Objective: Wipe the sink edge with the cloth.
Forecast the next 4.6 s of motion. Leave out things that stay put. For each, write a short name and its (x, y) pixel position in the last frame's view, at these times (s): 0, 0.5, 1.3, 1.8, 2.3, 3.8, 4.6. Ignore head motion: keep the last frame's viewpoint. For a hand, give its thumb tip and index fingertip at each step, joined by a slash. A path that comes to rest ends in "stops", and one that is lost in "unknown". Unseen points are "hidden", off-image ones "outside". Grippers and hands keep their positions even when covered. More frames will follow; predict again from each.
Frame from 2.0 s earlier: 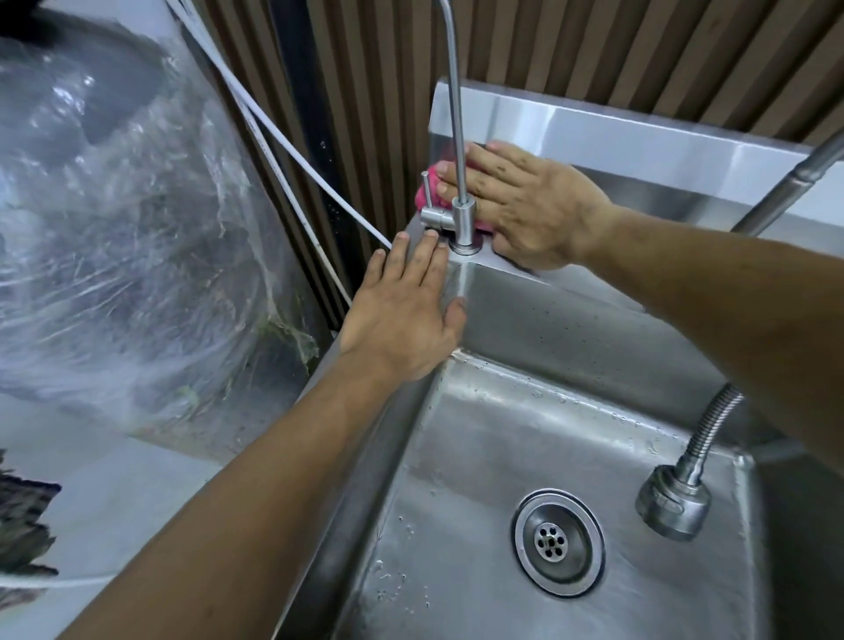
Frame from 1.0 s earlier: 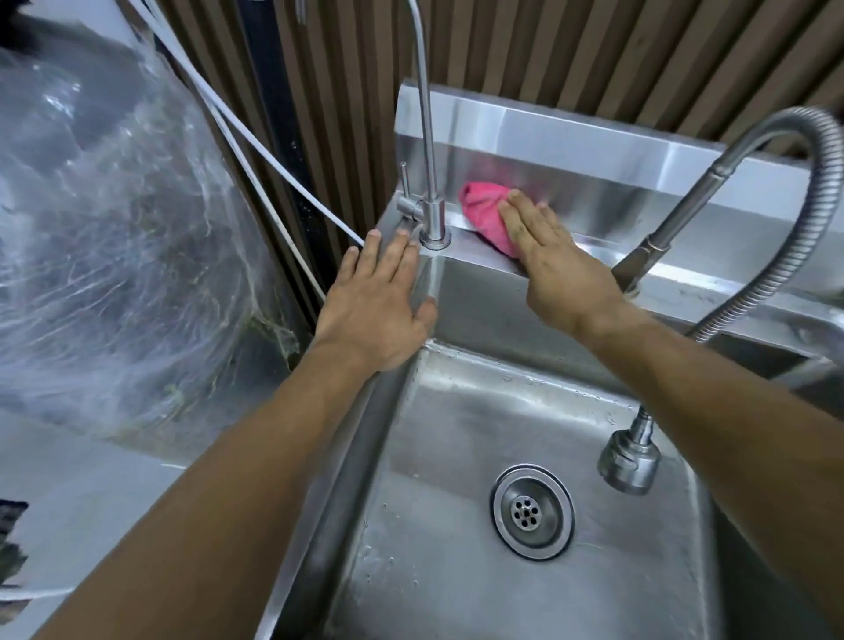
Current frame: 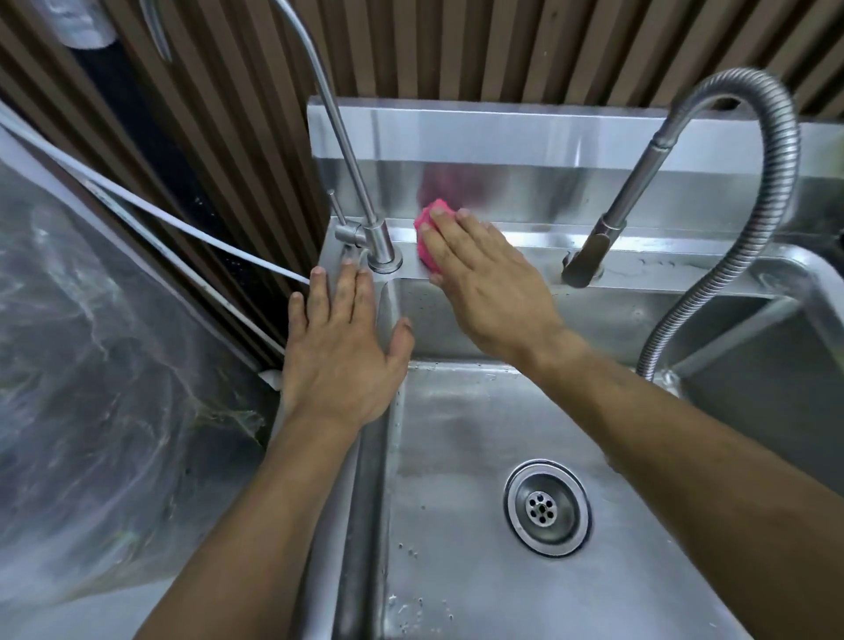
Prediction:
pink cloth: (435, 231) (486, 180) (513, 256) (517, 255) (450, 160) (511, 253) (514, 287)
left hand: (401, 314)/(359, 260) (399, 313)/(361, 263) (395, 303)/(362, 255) (384, 312)/(363, 259) (386, 306)/(365, 257) (388, 311)/(364, 265) (468, 278)/(460, 225)
right hand: (437, 272)/(433, 215) (497, 209)/(482, 189) (486, 238)/(539, 215) (485, 247)/(525, 219) (428, 181)/(435, 120) (494, 257)/(515, 227) (498, 296)/(501, 263)

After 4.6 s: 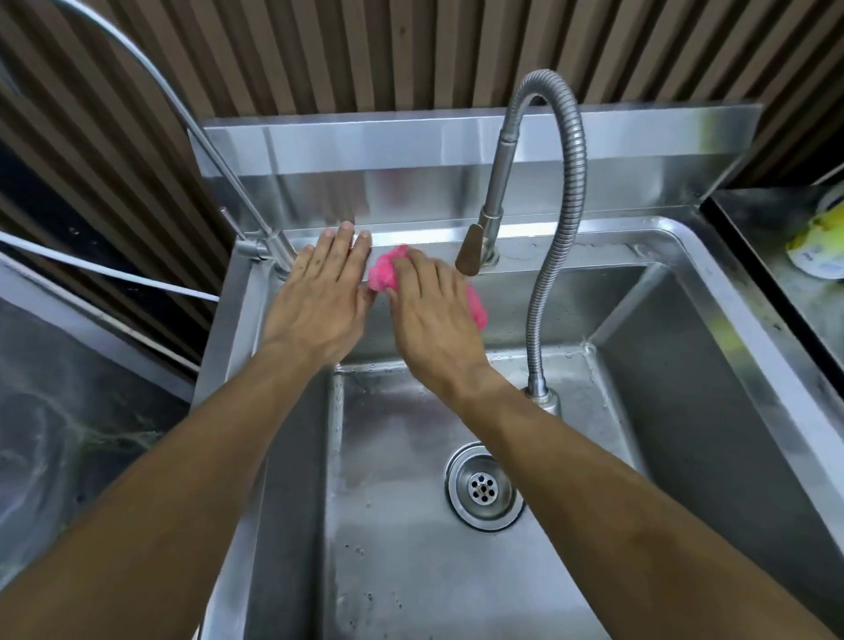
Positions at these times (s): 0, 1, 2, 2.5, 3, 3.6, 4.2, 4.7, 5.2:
pink cloth: (415, 281) (543, 236) (542, 224) (543, 227) (553, 230) (515, 234) (582, 230) (573, 231) (610, 220)
left hand: (370, 277)/(359, 228) (436, 259)/(437, 223) (436, 262)/(434, 225) (436, 262)/(435, 225) (438, 262)/(436, 228) (447, 278)/(432, 225) (447, 267)/(440, 232) (439, 278)/(429, 244) (651, 285)/(661, 230)
right hand: (401, 291)/(402, 260) (502, 259)/(503, 206) (511, 252)/(508, 206) (502, 245)/(493, 211) (513, 246)/(515, 224) (508, 267)/(497, 211) (551, 244)/(567, 201) (548, 240)/(559, 208) (594, 251)/(597, 214)

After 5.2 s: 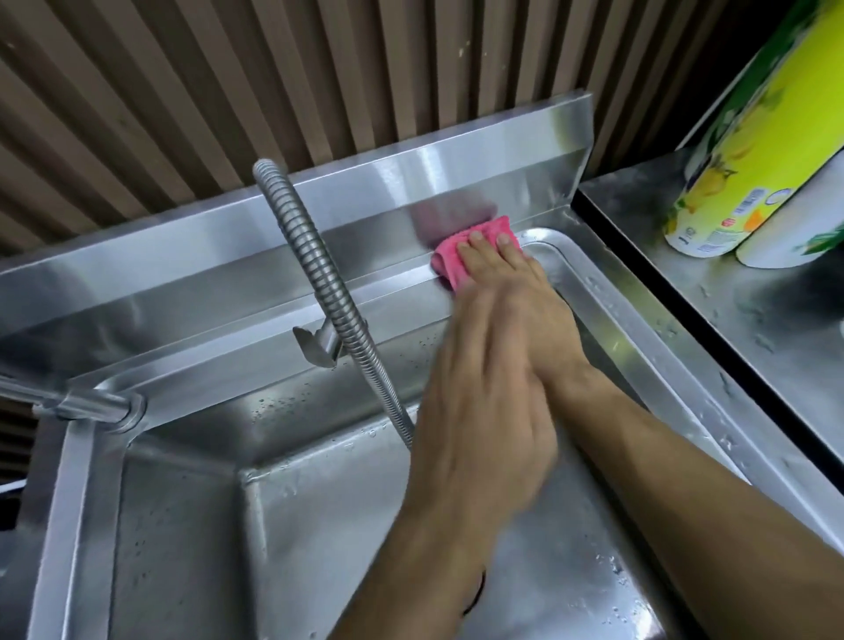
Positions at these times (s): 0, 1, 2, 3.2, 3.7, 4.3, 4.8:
pink cloth: (475, 253) (514, 234) (565, 234) (593, 243) (606, 263) (623, 272) (610, 266)
left hand: (508, 353)/(507, 280) (448, 295)/(434, 254) (479, 281)/(475, 243) (501, 278)/(494, 238) (511, 275)/(500, 242) (561, 256)/(569, 219) (549, 253)/(568, 218)
right hand: (465, 296)/(463, 247) (499, 253)/(527, 205) (520, 263)/(544, 219) (549, 268)/(576, 223) (561, 281)/(585, 254) (595, 292)/(624, 257) (582, 292)/(605, 255)

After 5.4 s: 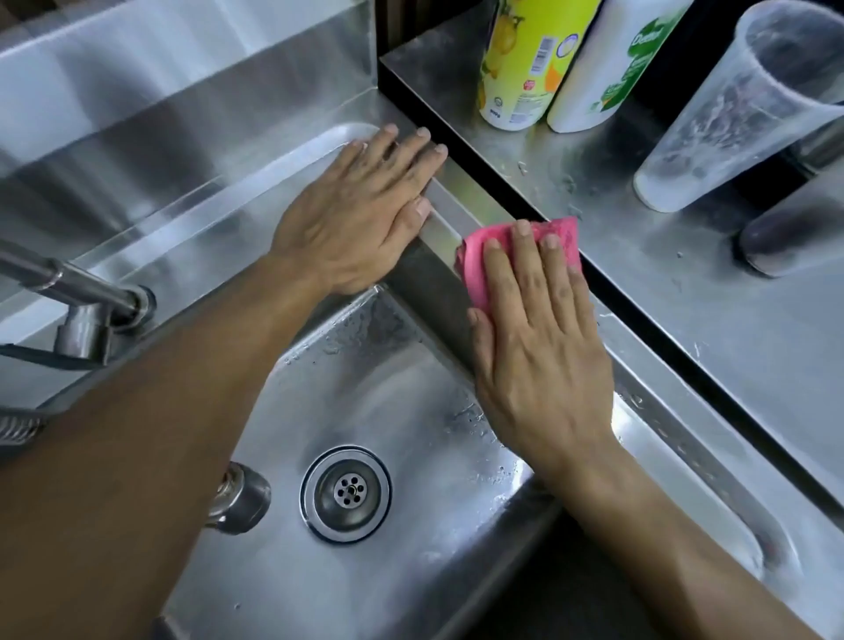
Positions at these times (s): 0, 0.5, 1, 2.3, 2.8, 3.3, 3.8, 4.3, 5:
pink cloth: (520, 264) (541, 283) (593, 325) (647, 375) (712, 458) (783, 576) (746, 638) outside (784, 613)
left hand: (422, 197)/(435, 140) (423, 204)/(444, 151) (461, 237)/(485, 182) (538, 314)/(568, 261) (596, 377)/(630, 316) (660, 418)/(666, 340) (659, 418)/(671, 345) (661, 421)/(668, 345) (649, 416)/(659, 345)
right hand: (484, 304)/(509, 238) (508, 331)/(532, 263) (554, 366)/(587, 299) (623, 412)/(642, 340) (711, 496)/(702, 407) outside/(746, 537) outside/(718, 589) outside/(722, 610) outside/(750, 559)

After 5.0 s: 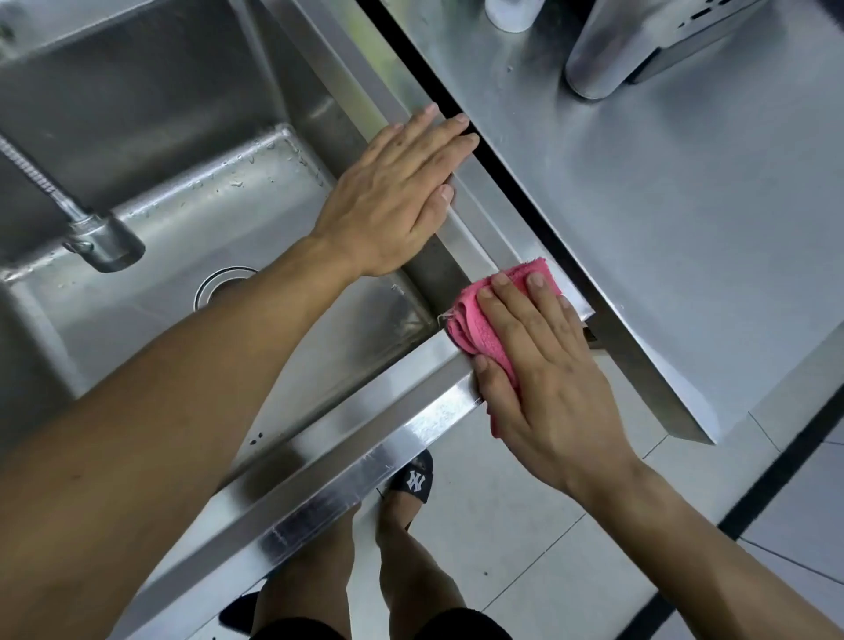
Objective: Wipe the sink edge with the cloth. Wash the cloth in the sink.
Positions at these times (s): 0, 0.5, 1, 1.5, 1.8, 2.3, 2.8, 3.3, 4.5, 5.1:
pink cloth: (501, 321) (368, 328) (146, 285) (82, 211) (98, 204) (120, 221) (170, 273) (215, 308) (204, 311) (198, 315)
left hand: (443, 186)/(466, 133) (314, 254)/(326, 215) (25, 253)/(68, 230) outside outside outside (111, 312)/(108, 277) (186, 296)/(194, 287) (157, 278)/(191, 289) (159, 282)/(173, 280)
right hand: (485, 356)/(491, 290) (346, 313)/(334, 304) (118, 283)/(119, 255) (106, 205)/(2, 191) (121, 199)/(15, 186) (137, 216)/(56, 205) (174, 267)/(121, 258) (170, 274)/(175, 284) (168, 266)/(183, 283) (173, 277)/(188, 285)

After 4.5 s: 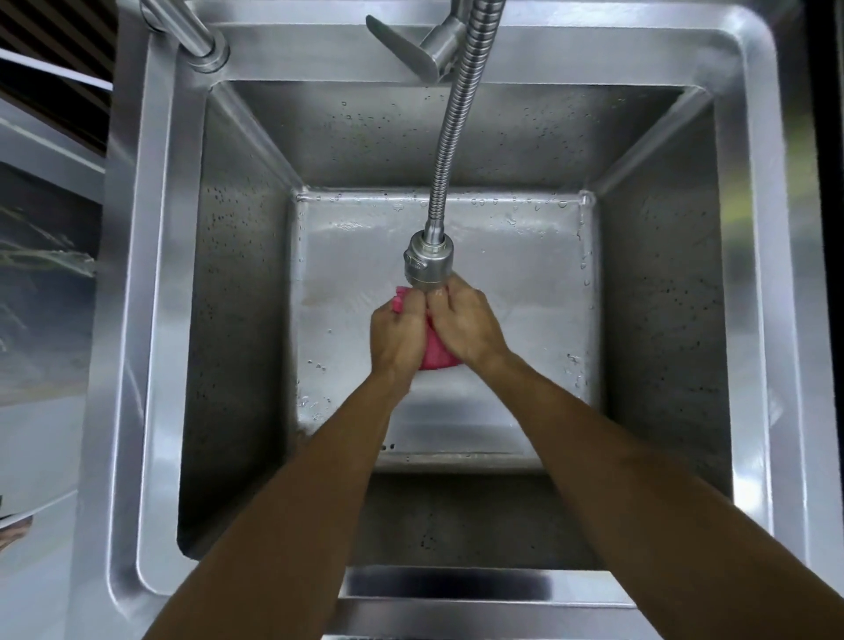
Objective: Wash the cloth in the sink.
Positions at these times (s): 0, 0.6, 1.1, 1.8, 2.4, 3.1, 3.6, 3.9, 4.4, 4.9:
pink cloth: (431, 335) (426, 338) (435, 337) (429, 336) (421, 356) (430, 294) (433, 295) (437, 277) (449, 276) (438, 334)
steel faucet lever handle: (402, 49) (402, 49) (402, 49) (402, 49) (402, 49) (402, 49) (398, 46) (421, 34) (428, 45) (428, 45)
left hand: (417, 287)/(434, 312) (419, 296)/(426, 295) (428, 294)/(438, 296) (417, 295)/(428, 305) (401, 303)/(410, 304) (423, 99)/(436, 62) (431, 34)/(402, 51) (450, 76)/(420, 44) (420, 178)/(430, 205) (427, 325)/(445, 290)
right hand: (431, 283)/(426, 295) (431, 297)/(432, 304) (437, 289)/(437, 299) (434, 291)/(435, 302) (448, 353)/(443, 332) (486, 300)/(447, 278) (482, 301)/(450, 280) (488, 284)/(456, 259) (493, 270)/(468, 238) (493, 315)/(460, 298)

